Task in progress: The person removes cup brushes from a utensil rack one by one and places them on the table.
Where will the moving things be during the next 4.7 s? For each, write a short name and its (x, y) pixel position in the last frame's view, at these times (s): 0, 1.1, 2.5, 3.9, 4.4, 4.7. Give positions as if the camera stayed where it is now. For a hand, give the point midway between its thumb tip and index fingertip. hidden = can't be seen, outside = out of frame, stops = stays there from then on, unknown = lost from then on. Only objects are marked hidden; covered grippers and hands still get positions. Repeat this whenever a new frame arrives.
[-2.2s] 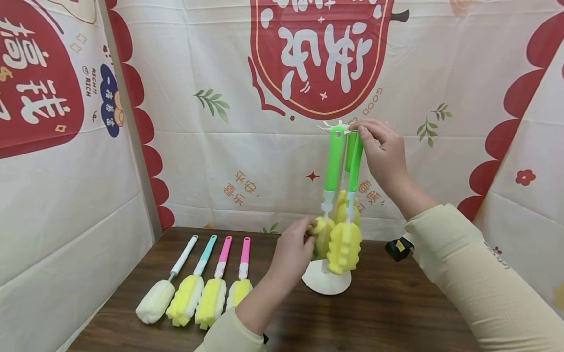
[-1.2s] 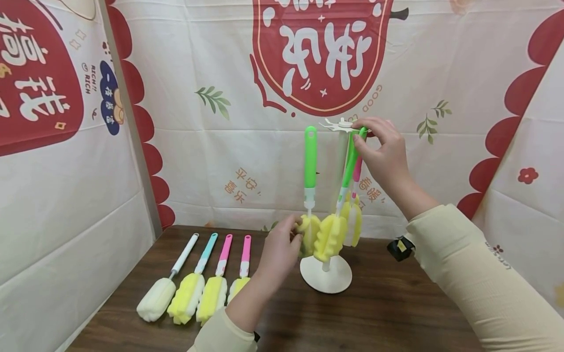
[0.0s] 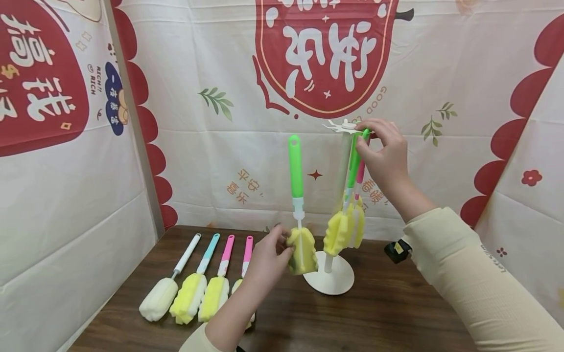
green-handled yellow sponge brush: (298, 206) (292, 227) (282, 256) (278, 277) (278, 283) (277, 284)
left hand: (302, 243) (295, 264) (285, 280) (282, 293) stops

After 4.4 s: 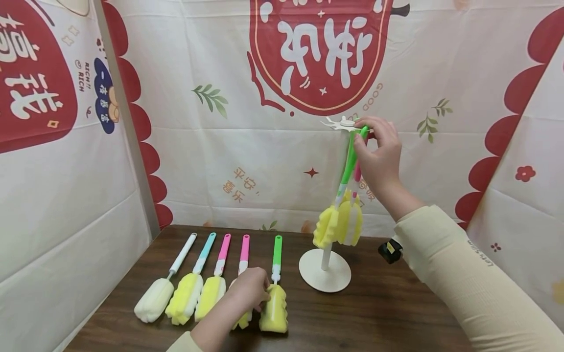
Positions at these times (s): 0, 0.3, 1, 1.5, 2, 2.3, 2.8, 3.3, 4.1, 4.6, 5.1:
left hand: (279, 294) (277, 295) (274, 293) (275, 290) (289, 275) (296, 263) (306, 250) (313, 233) (316, 206) (320, 186) (322, 166)
right hand: (365, 127) (365, 128) (365, 129) (366, 129) (365, 128) (364, 127) (371, 125) (379, 131) (389, 150) (385, 166) (382, 183)

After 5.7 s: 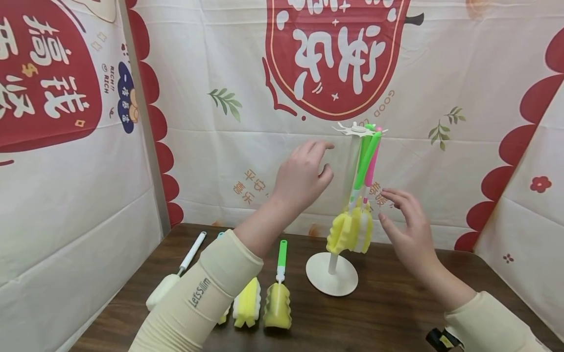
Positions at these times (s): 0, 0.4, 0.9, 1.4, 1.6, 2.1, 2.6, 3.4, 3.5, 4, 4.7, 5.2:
green-handled yellow sponge brush: (354, 195) (354, 195) (354, 195) (354, 195) (354, 195) (354, 195) (356, 195) (355, 198) (357, 198) (362, 198) (371, 202) (372, 209)
left hand: (339, 155) (348, 146) (367, 145) (370, 139) (372, 138) (372, 137) (373, 138) (377, 134) stops
right hand: (390, 205) (385, 216) (380, 223) (376, 221) (374, 218) (367, 207) (364, 202) (360, 200) (361, 201) (366, 199) (375, 205) (376, 213)

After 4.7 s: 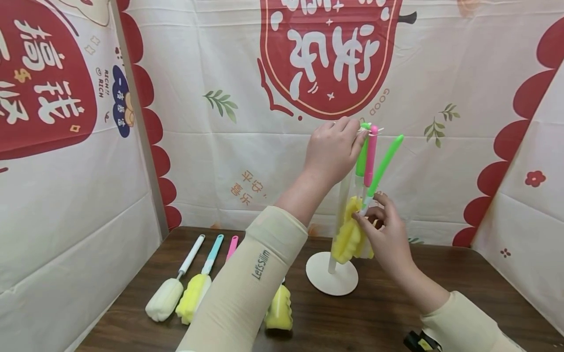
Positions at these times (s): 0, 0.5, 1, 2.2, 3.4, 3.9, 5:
green-handled yellow sponge brush: (368, 200) (368, 207) (367, 216) (375, 232) (380, 244) (379, 250) (371, 265)
right hand: (372, 203) (372, 211) (371, 221) (380, 232) (386, 241) (386, 247) (382, 262)

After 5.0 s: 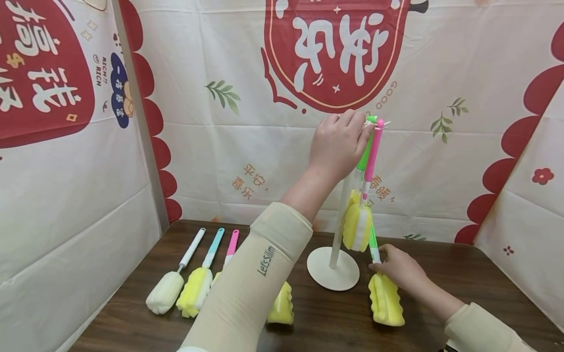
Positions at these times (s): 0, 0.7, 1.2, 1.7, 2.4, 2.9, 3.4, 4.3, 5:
green-handled yellow sponge brush: (376, 262) (377, 274) (378, 278) (377, 281) (377, 282) (377, 282) (380, 287) stops
right hand: (385, 259) (384, 272) (384, 279) stops

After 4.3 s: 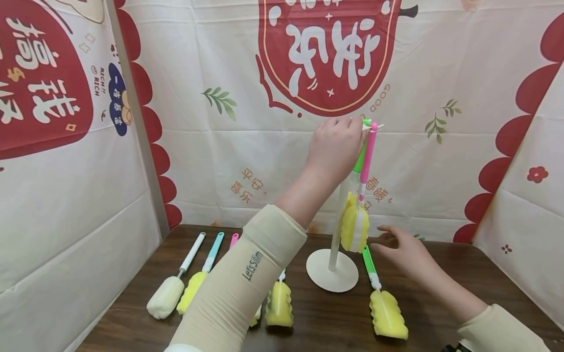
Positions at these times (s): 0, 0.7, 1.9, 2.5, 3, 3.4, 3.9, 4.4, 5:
pink-handled yellow and white sponge brush: (362, 190) (362, 190) (354, 194) (346, 194) (345, 194) (347, 193) (346, 194) (348, 199) (352, 199)
left hand: (373, 131) (370, 133) (360, 133) (351, 133) (352, 133) (357, 129) (362, 131) (367, 135) (368, 134)
right hand: (382, 237) (380, 219) (370, 201) (364, 198) (358, 198) (356, 197) (354, 197) (356, 204) (359, 205)

